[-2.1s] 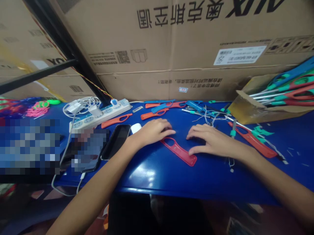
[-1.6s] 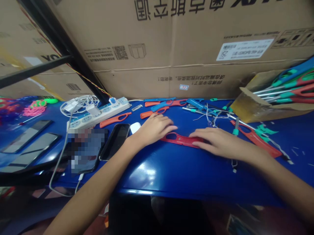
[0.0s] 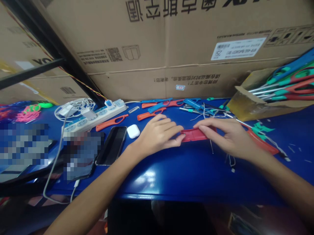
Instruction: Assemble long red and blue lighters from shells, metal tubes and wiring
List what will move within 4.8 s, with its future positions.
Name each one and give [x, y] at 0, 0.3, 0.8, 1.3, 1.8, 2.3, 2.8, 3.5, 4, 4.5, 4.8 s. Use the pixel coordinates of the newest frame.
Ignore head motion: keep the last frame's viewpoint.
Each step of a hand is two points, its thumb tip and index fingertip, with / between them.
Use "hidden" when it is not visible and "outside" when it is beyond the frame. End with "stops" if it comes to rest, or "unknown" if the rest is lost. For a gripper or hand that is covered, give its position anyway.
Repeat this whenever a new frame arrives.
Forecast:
red lighter shell half: [191, 135] [191, 131] [193, 129] [193, 129] [191, 127] [193, 128] [191, 130] [185, 130] [188, 123] [195, 119] [195, 122]
red lighter shell half: [172, 103] [172, 103] [172, 103] [172, 103] [172, 103] [172, 103] [172, 103] [172, 103] [172, 103] [173, 92] [173, 85]
left hand: [184, 134]/[182, 131] [187, 140]/[189, 124] [189, 139]/[188, 129] [188, 138]/[187, 129] [187, 137]/[185, 128] [188, 131]/[188, 138] [190, 132]/[189, 143] [188, 134]/[182, 143] [171, 120]/[172, 115] [175, 102]/[176, 101] [174, 103]/[175, 101]
right hand: [202, 128]/[194, 129] [203, 125]/[196, 125] [207, 122]/[199, 123] [206, 123]/[198, 123] [203, 127]/[197, 119] [200, 125]/[200, 130] [199, 125]/[211, 138] [197, 127]/[209, 137] [198, 125]/[191, 123] [196, 130]/[189, 124] [194, 131]/[189, 125]

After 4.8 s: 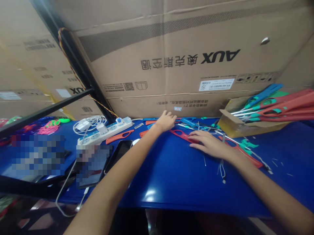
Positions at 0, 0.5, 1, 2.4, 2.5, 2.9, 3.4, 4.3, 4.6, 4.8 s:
red lighter shell half: [185, 136] [178, 133] stops
red lighter shell half: [171, 109] [171, 101] [201, 155] [190, 154] stops
metal tube with green collar and wires: hidden hidden hidden [188, 126] [188, 126] [191, 125] [193, 114] [219, 114] [222, 115] [219, 116]
left hand: [173, 121]/[173, 119] [174, 109]/[172, 94] [172, 151]/[169, 135] [179, 147]/[181, 146] [182, 153]/[185, 150] [181, 151]/[185, 149] [179, 148]/[183, 145] stops
right hand: [189, 145]/[186, 140] [191, 138]/[188, 130] [206, 122]/[205, 126] [192, 138]/[187, 133] [193, 136]/[189, 129] [195, 131]/[196, 128] [202, 122]/[200, 122] [205, 125]/[206, 124] [205, 123]/[207, 122] [202, 125]/[203, 124]

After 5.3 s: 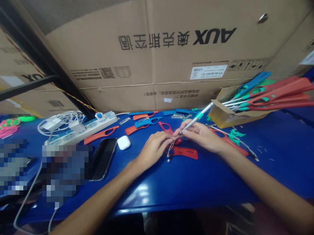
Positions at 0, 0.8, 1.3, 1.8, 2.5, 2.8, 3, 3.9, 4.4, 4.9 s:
metal tube with green collar and wires: [198, 117] [194, 131] [197, 152] [193, 155] [190, 154] [192, 148] [198, 140] [197, 133] [202, 124] [209, 105]
metal tube with green collar and wires: hidden hidden hidden [190, 128] [190, 128] [190, 128] hidden hidden [177, 136] [175, 127]
left hand: [173, 141]/[175, 140] [163, 133]/[164, 135] [155, 123]/[160, 120] [169, 143]/[169, 134] [163, 141]/[165, 139] [161, 138]/[166, 133] [159, 135]/[163, 130] [160, 133]/[162, 125] [168, 141]/[173, 140] [153, 128]/[157, 121]
right hand: [183, 132]/[182, 131] [176, 137]/[172, 135] [176, 144]/[167, 137] [176, 148]/[166, 141] [173, 147]/[164, 144] [174, 142]/[166, 141] [177, 139]/[169, 138] [176, 132]/[171, 127] [185, 122]/[180, 120] [194, 117]/[189, 119]

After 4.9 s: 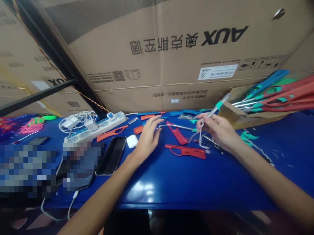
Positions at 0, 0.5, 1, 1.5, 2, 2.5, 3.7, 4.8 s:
metal tube with green collar and wires: [218, 106] [187, 145] [178, 134] [178, 135] [179, 136] [179, 142] [169, 132] [163, 139]
left hand: [160, 128]/[165, 121] [180, 149]/[186, 137] [170, 137]/[174, 134] [170, 138]/[175, 135] [171, 140]/[176, 138] [170, 141]/[178, 144] [166, 134]/[169, 133] [168, 142]/[166, 142]
right hand: [202, 117]/[197, 120] [189, 138]/[189, 155] [187, 136]/[186, 138] [187, 137]/[185, 137] [186, 138]/[184, 138] [182, 144]/[184, 144] [188, 139]/[188, 139] [186, 142]/[184, 140]

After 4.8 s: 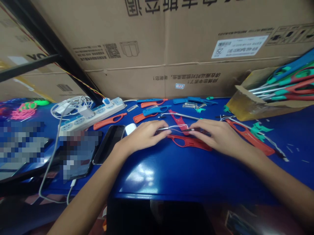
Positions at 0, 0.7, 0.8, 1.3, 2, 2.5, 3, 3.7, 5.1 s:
red lighter shell half: [191, 142] [188, 141] [187, 142] [189, 145] [190, 144] [191, 143] [190, 144] [186, 146] [194, 150]
metal tube with green collar and wires: [165, 129] [164, 128] [164, 128] [173, 133] [171, 139] [172, 139] [174, 142] [171, 143] [173, 146]
left hand: [170, 132]/[168, 132] [167, 129]/[162, 133] [169, 130]/[164, 133] [172, 136]/[177, 137] [172, 143]/[174, 141] [173, 144]/[172, 142] [175, 144]/[173, 144] [171, 146]/[170, 147] [172, 149]/[171, 148]
right hand: [192, 133]/[188, 131] [189, 140]/[186, 138] [189, 141]/[187, 142] [193, 146]/[194, 146] [194, 147]/[191, 147] [198, 145]/[190, 143] [198, 145]/[191, 144] [192, 148]/[184, 147] [198, 143]/[190, 141]

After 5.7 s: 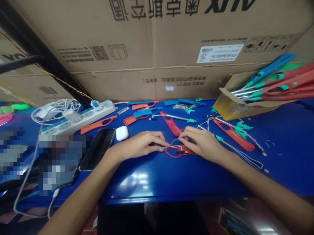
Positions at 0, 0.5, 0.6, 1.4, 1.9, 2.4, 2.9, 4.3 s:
red lighter shell half: [184, 151] [185, 152] [185, 152] [183, 150] [180, 147] [180, 148] [179, 146] [182, 144]
metal tube with green collar and wires: [167, 148] [168, 149] [175, 149] [167, 147] [173, 145] [172, 145] [169, 143] [159, 145]
left hand: [165, 150]/[175, 149] [169, 151]/[177, 139] [174, 150]/[178, 140] [170, 147]/[173, 147] [172, 146]/[174, 146] [169, 144]/[172, 146] [168, 141]/[174, 143] [167, 130]/[169, 124]
right hand: [181, 139]/[180, 140] [175, 136]/[175, 137] [176, 137]/[176, 138] [183, 155]/[177, 148] [183, 152]/[176, 146] [181, 154]/[175, 146] [178, 151]/[174, 143] [180, 113]/[175, 109]

